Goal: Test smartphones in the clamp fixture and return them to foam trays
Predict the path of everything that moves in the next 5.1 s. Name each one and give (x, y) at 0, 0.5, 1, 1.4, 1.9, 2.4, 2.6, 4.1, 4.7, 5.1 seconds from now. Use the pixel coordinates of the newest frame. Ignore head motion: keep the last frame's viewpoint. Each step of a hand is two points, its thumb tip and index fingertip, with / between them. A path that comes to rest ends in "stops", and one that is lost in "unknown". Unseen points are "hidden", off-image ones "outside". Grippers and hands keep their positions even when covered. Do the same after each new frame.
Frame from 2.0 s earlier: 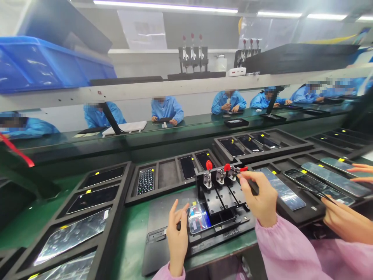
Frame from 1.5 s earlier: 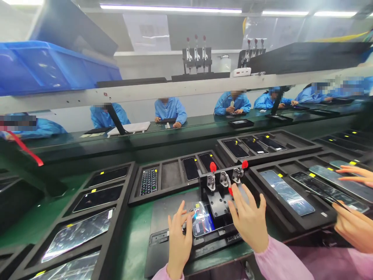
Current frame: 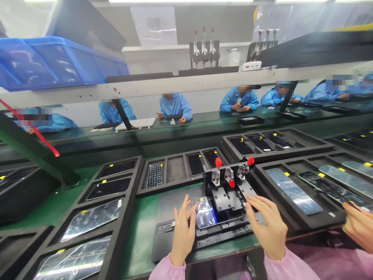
smartphone with yellow sticker: (206, 213) (206, 213) (206, 213) (206, 213) (206, 213) (208, 213) (223, 211) (229, 210) stops
black sliding phone holder: (212, 226) (212, 226) (212, 226) (212, 226) (212, 226) (215, 226) (228, 222) (233, 222) stops
red-handled toggle clamp lever: (232, 184) (232, 184) (232, 183) (232, 183) (232, 184) (238, 167) stops
red-handled toggle clamp lever: (251, 161) (251, 161) (251, 161) (251, 161) (251, 161) (251, 161) (251, 161) (251, 161) (251, 161) (243, 180)
left hand: (193, 213)/(187, 196) (193, 212)/(185, 196) (193, 212)/(184, 196) (193, 212)/(183, 196) (194, 212)/(184, 197) (194, 208)/(186, 195) (201, 205)/(191, 193) stops
right hand: (249, 208)/(247, 203) (238, 195)/(237, 190) (234, 187)/(235, 185) (232, 186)/(236, 187) (231, 186)/(236, 190) (260, 187)/(261, 194) (269, 177)/(264, 181) (273, 215)/(264, 205) (259, 203)/(259, 194) (245, 188)/(255, 179)

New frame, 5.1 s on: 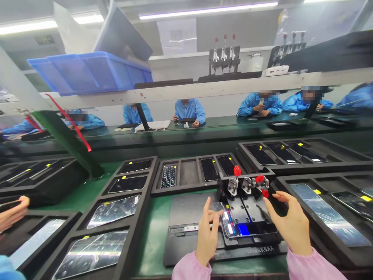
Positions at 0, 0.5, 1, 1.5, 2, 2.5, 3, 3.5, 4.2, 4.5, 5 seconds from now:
smartphone with yellow sticker: (246, 224) (246, 224) (246, 224) (246, 224) (246, 224) (246, 224) (245, 223) (183, 228) stops
black sliding phone holder: (249, 237) (249, 237) (249, 237) (249, 237) (249, 237) (249, 237) (249, 236) (184, 237) stops
red-handled toggle clamp lever: (265, 193) (265, 192) (265, 193) (266, 193) (280, 196) (281, 184) stops
left hand: (215, 214)/(208, 198) (216, 215)/(209, 199) (216, 216)/(208, 199) (216, 215)/(208, 198) (216, 215)/(208, 198) (223, 246)/(208, 202) (212, 225)/(210, 199) (152, 233)/(151, 211) (151, 233)/(148, 220) stops
right hand: (266, 202)/(278, 193) (265, 198)/(274, 190) (262, 195)/(272, 193) (262, 194)/(271, 194) (271, 192)/(277, 194) (306, 214)/(304, 221) (308, 231)/(308, 235) unknown

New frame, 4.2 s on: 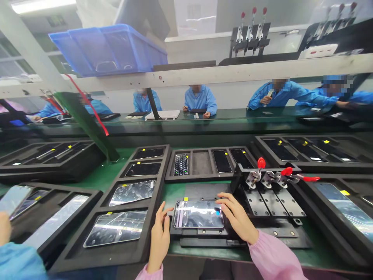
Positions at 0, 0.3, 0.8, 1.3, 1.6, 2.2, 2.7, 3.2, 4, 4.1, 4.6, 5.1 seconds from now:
smartphone with yellow sticker: (199, 215) (199, 215) (199, 215) (199, 215) (199, 215) (196, 213) (200, 160) stops
smartphone with yellow sticker: (222, 161) (222, 161) (222, 161) (222, 161) (222, 161) (222, 161) (222, 161) (220, 160) (189, 161) (187, 185) (191, 214) (197, 216)
left hand: (168, 215)/(164, 203) (168, 216)/(163, 203) (168, 216)/(163, 204) (168, 216)/(163, 203) (167, 216)/(164, 203) (167, 217)/(164, 204) (166, 215)/(165, 206) (69, 191)/(62, 176) (166, 215)/(164, 204) (168, 216)/(165, 204) (171, 215)/(167, 203) (181, 227)/(171, 205)
right hand: (224, 208)/(217, 206) (219, 206)/(214, 197) (217, 213)/(212, 196) (216, 213)/(210, 196) (217, 205)/(215, 186) (195, 230)/(183, 189) (195, 152)/(202, 147) (211, 152)/(215, 150) (197, 174)/(195, 145) (196, 199)/(189, 165) (201, 231)/(190, 191) (207, 229)/(207, 191)

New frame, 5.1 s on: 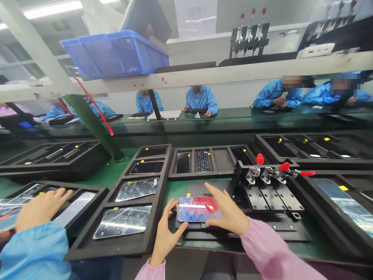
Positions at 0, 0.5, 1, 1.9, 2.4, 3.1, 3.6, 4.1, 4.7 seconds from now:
smartphone with yellow sticker: (199, 209) (201, 209) (206, 209) (206, 209) (229, 209) (234, 209) stops
black sliding phone holder: (200, 219) (200, 219) (200, 219) (200, 219) (230, 218) (236, 219) stops
red-handled toggle clamp lever: (260, 159) (260, 159) (260, 159) (260, 159) (260, 159) (262, 187) (255, 184) stops
left hand: (184, 220)/(174, 200) (186, 218)/(172, 199) (189, 218)/(176, 199) (179, 213)/(175, 200) (205, 211)/(207, 199) (216, 218)/(217, 203) (220, 222)/(216, 202) (225, 226)/(219, 204) (226, 222)/(215, 199)
right hand: (209, 222)/(208, 187) (214, 232)/(215, 210) (226, 228)/(228, 212) (253, 225)/(249, 217) (277, 216)/(274, 214) (263, 196)/(262, 190) (268, 210)/(265, 194) (290, 233)/(285, 225) (291, 241)/(286, 234)

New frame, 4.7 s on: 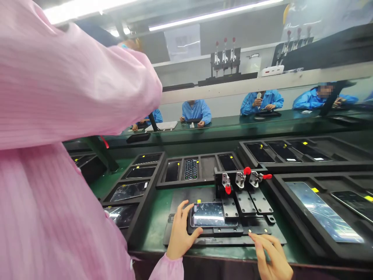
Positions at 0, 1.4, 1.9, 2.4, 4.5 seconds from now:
red-handled toggle clamp lever: (228, 189) (228, 189) (228, 189) (228, 189) (228, 166)
left hand: (201, 227)/(193, 206) (198, 225)/(188, 204) (190, 218)/(187, 203) (184, 216)/(186, 206) (192, 216)/(198, 206)

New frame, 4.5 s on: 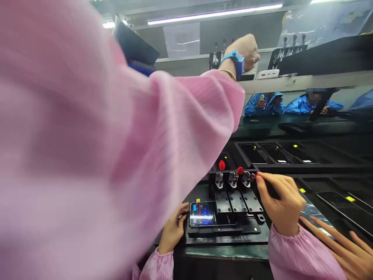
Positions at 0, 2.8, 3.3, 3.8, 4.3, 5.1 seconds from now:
smartphone with yellow sticker: (210, 215) (212, 212) (212, 212) (212, 212) (212, 212) (221, 213)
black sliding phone holder: (212, 226) (216, 224) (216, 224) (216, 224) (216, 224) (224, 225)
red-handled toggle clamp lever: (240, 170) (240, 170) (240, 170) (240, 170) (235, 187) (241, 174)
left hand: (185, 215)/(191, 205) (193, 210)/(190, 198) (190, 211)/(188, 200) (195, 213)/(197, 207) (193, 214)/(196, 207) (203, 219)/(206, 208)
right hand: (260, 180)/(259, 174) (351, 266)/(323, 239) (272, 219)/(260, 206) (247, 194)/(245, 189) (236, 190)/(238, 189) (262, 178)/(260, 173)

